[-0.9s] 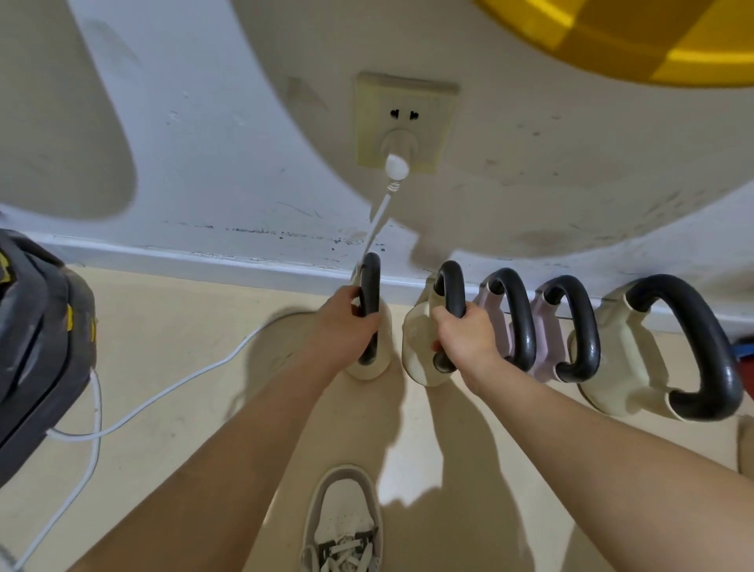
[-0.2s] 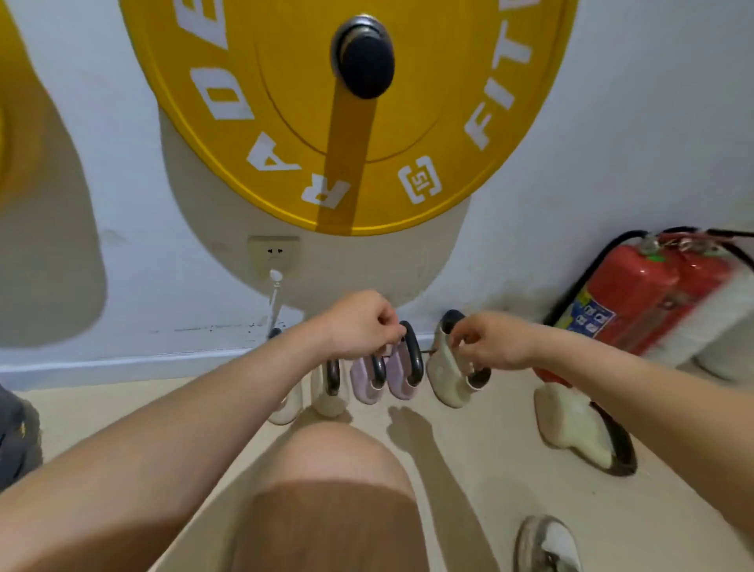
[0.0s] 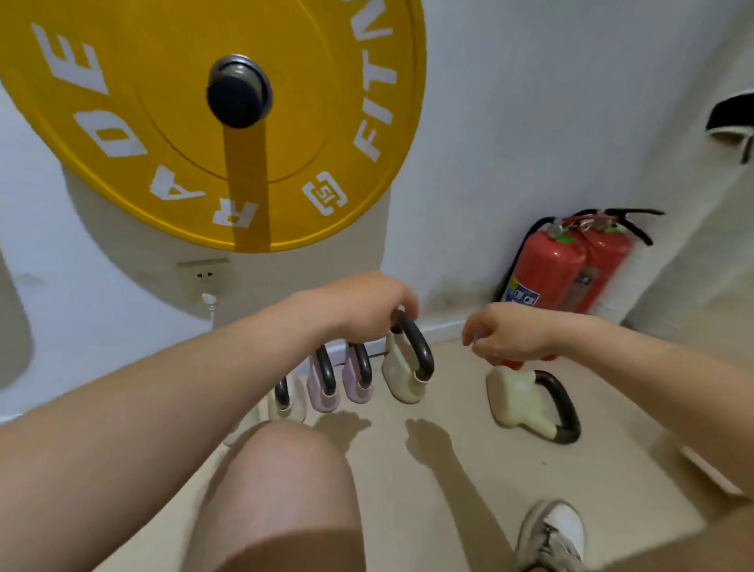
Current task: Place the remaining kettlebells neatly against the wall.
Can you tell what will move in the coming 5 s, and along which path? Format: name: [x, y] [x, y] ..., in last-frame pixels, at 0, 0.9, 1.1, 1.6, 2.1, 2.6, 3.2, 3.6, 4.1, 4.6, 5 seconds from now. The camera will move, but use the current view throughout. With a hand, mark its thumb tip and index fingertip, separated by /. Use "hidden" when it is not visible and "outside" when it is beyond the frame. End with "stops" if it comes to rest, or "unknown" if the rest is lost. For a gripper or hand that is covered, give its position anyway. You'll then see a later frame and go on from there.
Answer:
large cream kettlebell marked 8 with black handle: [530, 403] [530, 403] [530, 403] [524, 402] [516, 395] [484, 367] [481, 365] [458, 356] [464, 350] [452, 341] [452, 340]
left hand: [381, 309]/[417, 314] [534, 415]/[539, 414] [531, 419]/[550, 406] [544, 432]/[546, 424] [521, 424]/[537, 424] [507, 346]/[500, 352] [500, 351]/[494, 343] [464, 338]/[466, 338] [473, 332]/[471, 331] [463, 321]/[463, 320] [457, 309]/[446, 326]
right hand: [474, 346]/[465, 347] [583, 427]/[585, 427] [574, 426]/[576, 438] [568, 421]/[562, 428] [543, 417]/[545, 419] [485, 369]/[490, 357] [464, 379]/[472, 381] [477, 377]/[471, 370] [479, 374]/[485, 366] [463, 361]/[463, 358] [461, 358]/[462, 351]

